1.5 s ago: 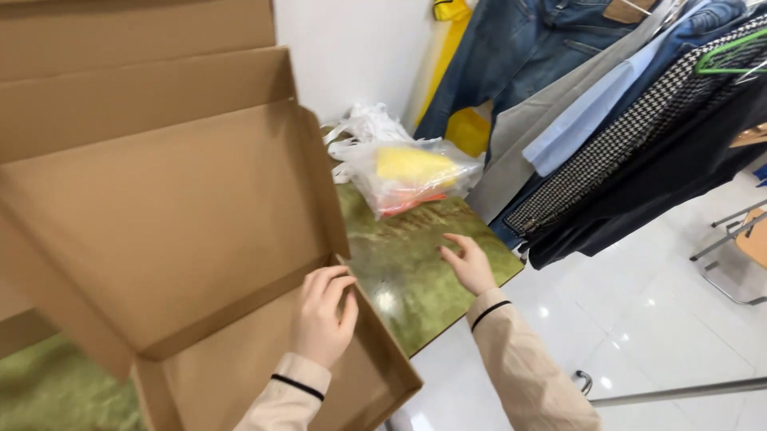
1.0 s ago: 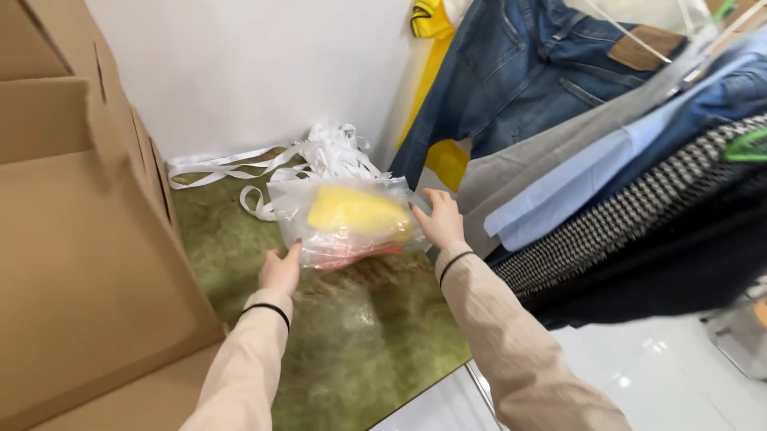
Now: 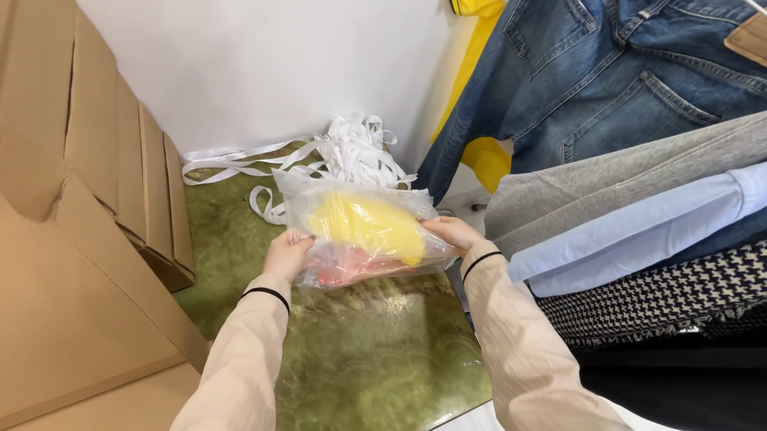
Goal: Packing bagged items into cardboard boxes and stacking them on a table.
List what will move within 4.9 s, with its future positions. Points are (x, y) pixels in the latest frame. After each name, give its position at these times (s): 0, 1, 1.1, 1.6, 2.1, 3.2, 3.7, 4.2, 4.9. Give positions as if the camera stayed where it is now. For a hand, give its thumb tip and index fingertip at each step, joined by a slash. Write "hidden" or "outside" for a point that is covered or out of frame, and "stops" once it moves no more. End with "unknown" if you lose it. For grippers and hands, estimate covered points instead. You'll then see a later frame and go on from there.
clear bag with yellow item: (363, 227) (303, 401) outside outside outside outside outside outside hidden
brown cardboard mailer box: (78, 347) (78, 347) (78, 347) (78, 347) (78, 347) (115, 372) (89, 348) (138, 352) (148, 408)
left hand: (314, 241)/(310, 245) outside outside outside outside outside outside outside outside
right hand: (420, 225)/(422, 227) (418, 414)/(420, 412) outside outside outside (147, 287)/(170, 278) (122, 285)/(145, 292) (189, 323)/(201, 315) outside

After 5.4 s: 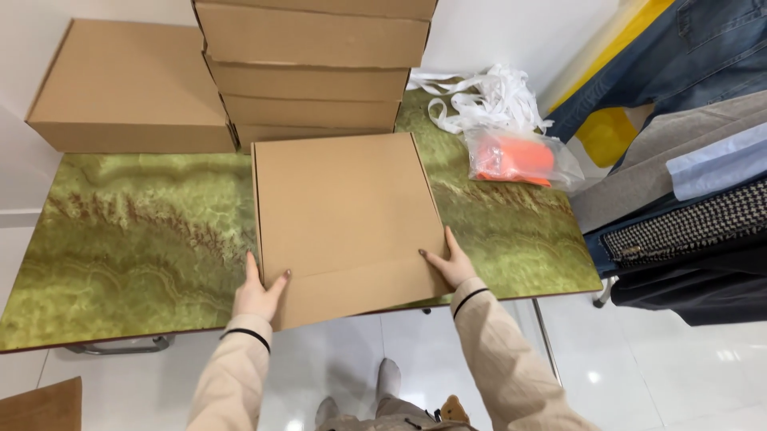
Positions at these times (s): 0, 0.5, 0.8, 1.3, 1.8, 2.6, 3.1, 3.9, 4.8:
brown cardboard mailer box: (348, 227) (356, 212) (362, 181) (358, 173) (363, 172) (363, 175) (356, 175) (353, 218) (354, 223)
left hand: (288, 273)/(251, 253) (188, 217)/(199, 194) (171, 163)/(201, 157) (223, 165)/(219, 175) (182, 120)/(197, 148) (201, 113)/(208, 139) (239, 186)/(190, 140) (276, 269)/(244, 249) (292, 251)/(264, 229)
right hand: (424, 253)/(447, 225) (507, 189)/(489, 175) (527, 133)/(506, 142) (489, 152)/(482, 156) (540, 89)/(488, 126) (514, 111)/(483, 125) (463, 164)/(484, 120) (445, 257)/(463, 229) (416, 235)/(455, 209)

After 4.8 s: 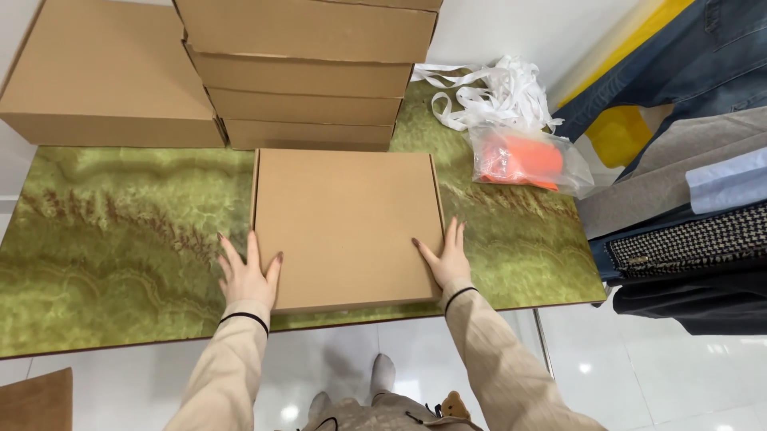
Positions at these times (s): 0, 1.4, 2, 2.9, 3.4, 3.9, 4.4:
brown cardboard mailer box: (348, 227) (344, 332) (352, 423) hidden hidden outside hidden
left hand: (281, 255)/(251, 231) (243, 384)/(234, 369) outside/(220, 428) unknown
right hand: (414, 241)/(455, 213) (442, 374)/(447, 344) outside unknown

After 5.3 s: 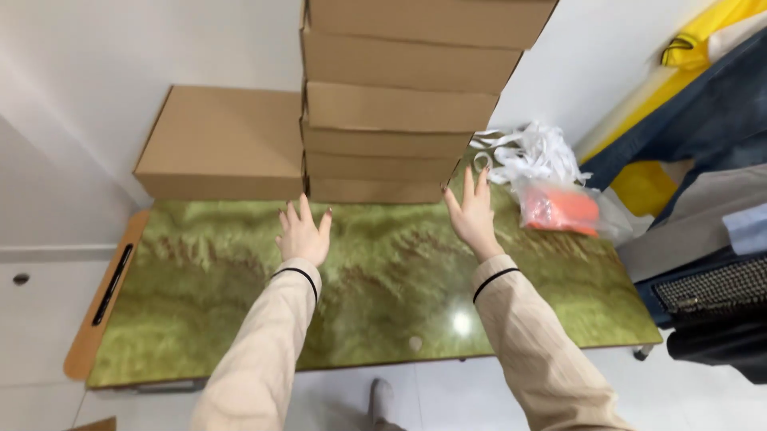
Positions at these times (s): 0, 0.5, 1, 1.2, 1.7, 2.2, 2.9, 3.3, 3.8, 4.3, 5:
brown cardboard mailer box: (225, 141) (225, 141) (225, 141) (225, 141) (225, 136) (221, 144) (183, 201) (200, 207) (231, 274) (360, 292) (387, 264)
left hand: (329, 209)/(303, 196) (276, 284)/(252, 274) (160, 227)/(134, 227) (142, 195)/(117, 195) (152, 164)/(154, 180) (148, 182)/(152, 195) (95, 253)/(99, 267) (123, 245)/(115, 264) (148, 326)/(138, 338) (283, 331)/(270, 335) (314, 302)/(303, 308)
right hand: (445, 186)/(469, 166) (368, 256)/(383, 234) (270, 206)/(285, 181) (265, 188)/(287, 167) (277, 180)/(301, 171) (276, 178)/(297, 176) (275, 229)/(283, 230) (261, 222)/(287, 216) (308, 288)/(334, 275) (443, 315)/(448, 317) (474, 292)/(474, 301)

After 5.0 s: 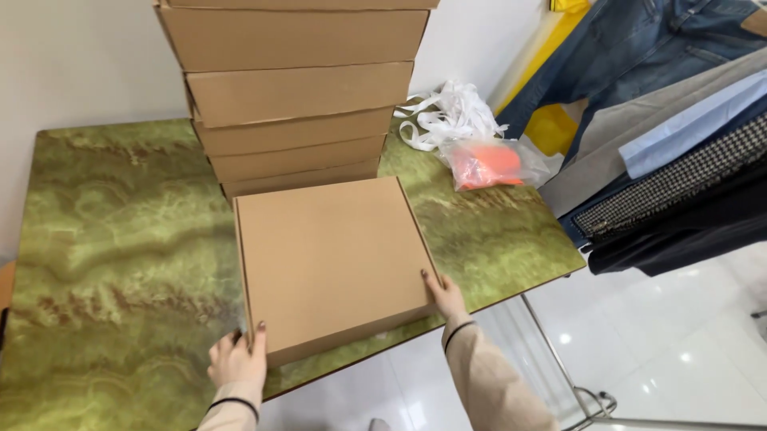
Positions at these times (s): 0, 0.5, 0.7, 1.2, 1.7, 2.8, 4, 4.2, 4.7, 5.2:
brown cardboard mailer box: (333, 263) (336, 268) (340, 266) (337, 257) (344, 246) (324, 210) (276, 207) stops
left hand: (262, 325)/(251, 333) (265, 334)/(263, 345) (269, 335)/(266, 345) (296, 343)/(277, 379) (277, 253)/(256, 261) (228, 130)/(172, 111) (452, 239)/(449, 233) (466, 226)/(454, 217) (458, 184)/(432, 188) (458, 187)/(454, 192)
right hand: (425, 271)/(426, 277) (445, 277)/(440, 274) (447, 277)/(444, 275) (452, 286)/(458, 277) (506, 189)/(494, 178) (436, 121)/(452, 99) (507, 235)/(510, 227) (525, 226)/(530, 221) (550, 177)/(564, 180) (532, 177)/(537, 179)

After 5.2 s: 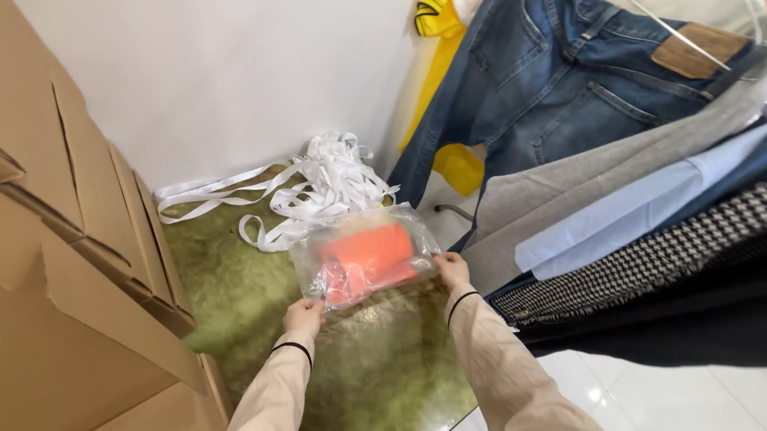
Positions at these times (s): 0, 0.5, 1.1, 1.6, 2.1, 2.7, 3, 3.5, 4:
clear bag with orange item: (366, 257) (362, 279) (366, 284) (375, 338) (310, 428) outside outside outside outside
brown cardboard mailer box: (84, 365) (84, 365) (84, 365) (84, 365) (84, 365) (84, 365) (84, 365) (110, 396) (129, 425)
left hand: (325, 306)/(323, 311) (317, 319)/(304, 320) (326, 299)/(312, 295) (329, 366)/(318, 358) outside outside outside outside outside
right hand: (431, 258)/(440, 255) (435, 272)/(438, 269) (414, 261)/(414, 257) (428, 300)/(426, 291) (393, 358)/(393, 350) outside outside (95, 350)/(116, 324) outside

